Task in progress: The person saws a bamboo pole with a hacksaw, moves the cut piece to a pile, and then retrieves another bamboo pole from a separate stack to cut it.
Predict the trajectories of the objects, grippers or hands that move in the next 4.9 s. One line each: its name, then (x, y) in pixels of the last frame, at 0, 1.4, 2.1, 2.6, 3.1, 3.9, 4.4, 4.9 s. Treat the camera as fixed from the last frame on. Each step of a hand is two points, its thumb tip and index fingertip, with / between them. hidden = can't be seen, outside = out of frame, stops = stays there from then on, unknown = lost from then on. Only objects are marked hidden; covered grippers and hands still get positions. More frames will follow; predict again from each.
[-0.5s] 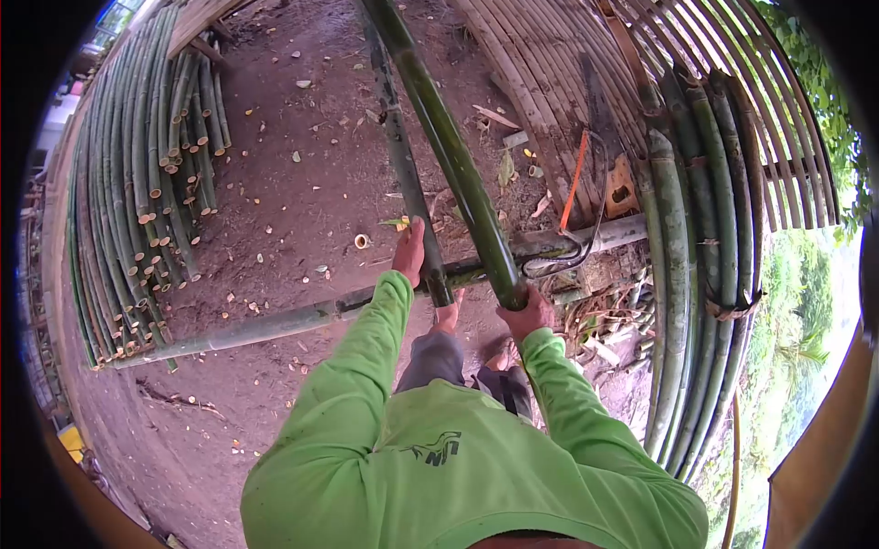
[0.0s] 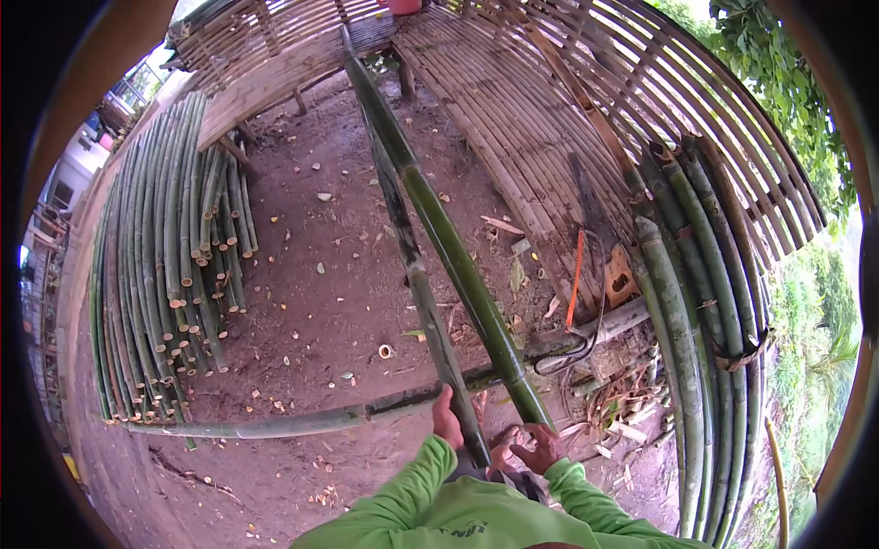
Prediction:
thick glossy green bamboo pole: (429, 213) (478, 292) (482, 264) (472, 241) (453, 258) (463, 259) (466, 275) (467, 324)
thin dark mottled bamboo pole: (404, 233) (454, 242) stops
left hand: (445, 383)/(467, 395) (509, 325)/(464, 305) (504, 282)/(455, 259) (490, 258)/(442, 228) (476, 262)/(439, 245) (481, 265)/(436, 245) (478, 266)/(433, 250) (576, 354)/(576, 335)
right hand: (513, 450)/(526, 427) (566, 488)/(593, 455) (558, 466)/(585, 432) (565, 486)/(580, 468) (548, 529)/(558, 511) (564, 540)/(574, 524) (556, 547)/(565, 531) (564, 543)/(571, 529)

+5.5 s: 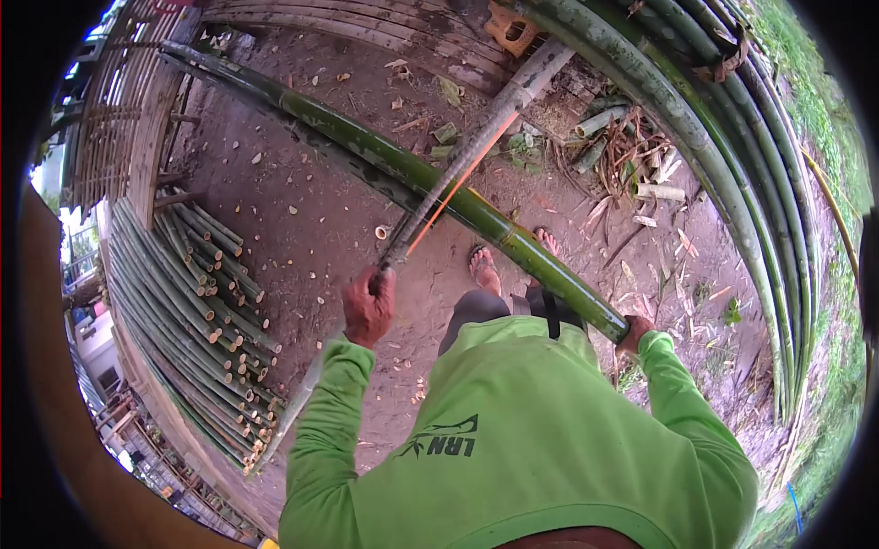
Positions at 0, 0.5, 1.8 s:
thick glossy green bamboo pole: (398, 162) (406, 159) (423, 162)
hacksaw with orange blade: (455, 181) (448, 196) (462, 278)
left hand: (389, 264)/(382, 274) (410, 259)/(402, 264) (412, 342)/(402, 348)

